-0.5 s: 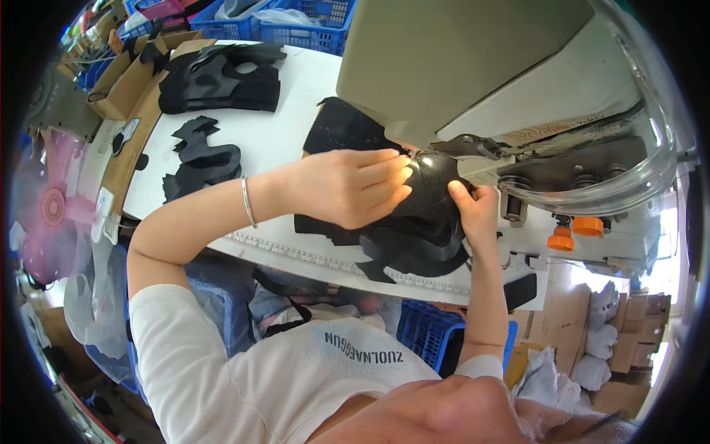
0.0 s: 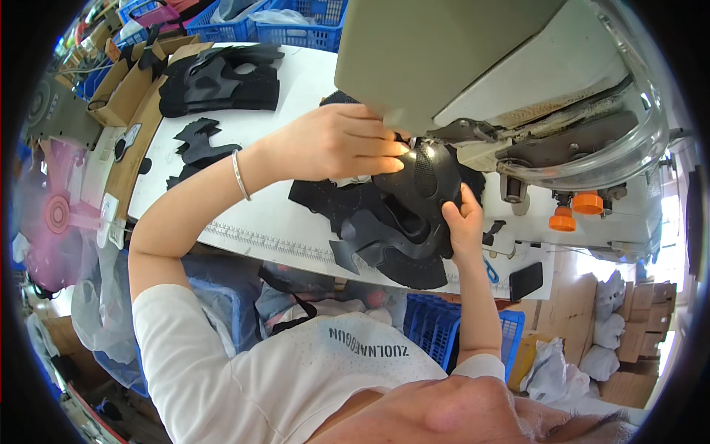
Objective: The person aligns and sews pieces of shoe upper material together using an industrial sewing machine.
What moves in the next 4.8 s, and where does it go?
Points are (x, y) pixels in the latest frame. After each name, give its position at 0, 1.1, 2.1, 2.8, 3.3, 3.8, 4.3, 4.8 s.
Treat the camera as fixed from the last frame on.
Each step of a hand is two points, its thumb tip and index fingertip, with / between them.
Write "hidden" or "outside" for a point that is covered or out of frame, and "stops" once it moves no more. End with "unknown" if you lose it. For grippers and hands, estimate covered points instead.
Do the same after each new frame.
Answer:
black mesh shoe upper with overlay: (402, 200) (412, 206) (409, 197) (407, 190) (405, 185) (405, 178) (398, 169) (397, 162)
left hand: (372, 166)/(393, 162) (398, 204)/(412, 200) (372, 190)/(388, 183) (383, 169)/(395, 163) (400, 192)/(405, 162) (400, 224)/(393, 171) (370, 203)/(379, 188) (372, 182)/(380, 169)
right hand: (445, 198)/(441, 185) (430, 218)/(427, 212) (428, 215)/(432, 222) (437, 196)/(434, 192) (429, 193)/(430, 185) (412, 193)/(413, 186) (399, 179)/(400, 191) (404, 166)/(400, 182)

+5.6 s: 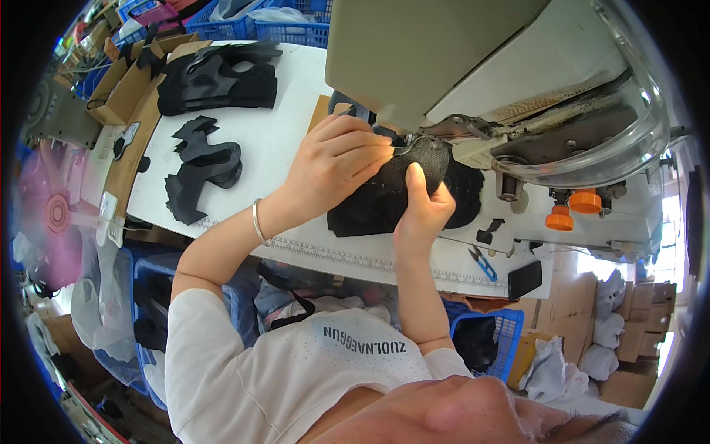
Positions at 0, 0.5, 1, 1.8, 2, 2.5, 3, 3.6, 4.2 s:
left hand: (378, 163)/(385, 149) (385, 165)/(391, 152) (392, 171)/(398, 155) (379, 174)/(392, 158) (376, 175)/(391, 159) (383, 180)/(397, 157) (378, 186)/(394, 158) (368, 198)/(391, 161) (363, 165)/(380, 153)
right hand: (414, 165)/(409, 172) (429, 155)/(425, 162) (442, 140)/(443, 143) (394, 180)/(378, 177) (393, 180)/(379, 172) (403, 175)/(389, 171) (390, 176)/(384, 167) (390, 171)/(388, 164) (374, 172)/(372, 162)

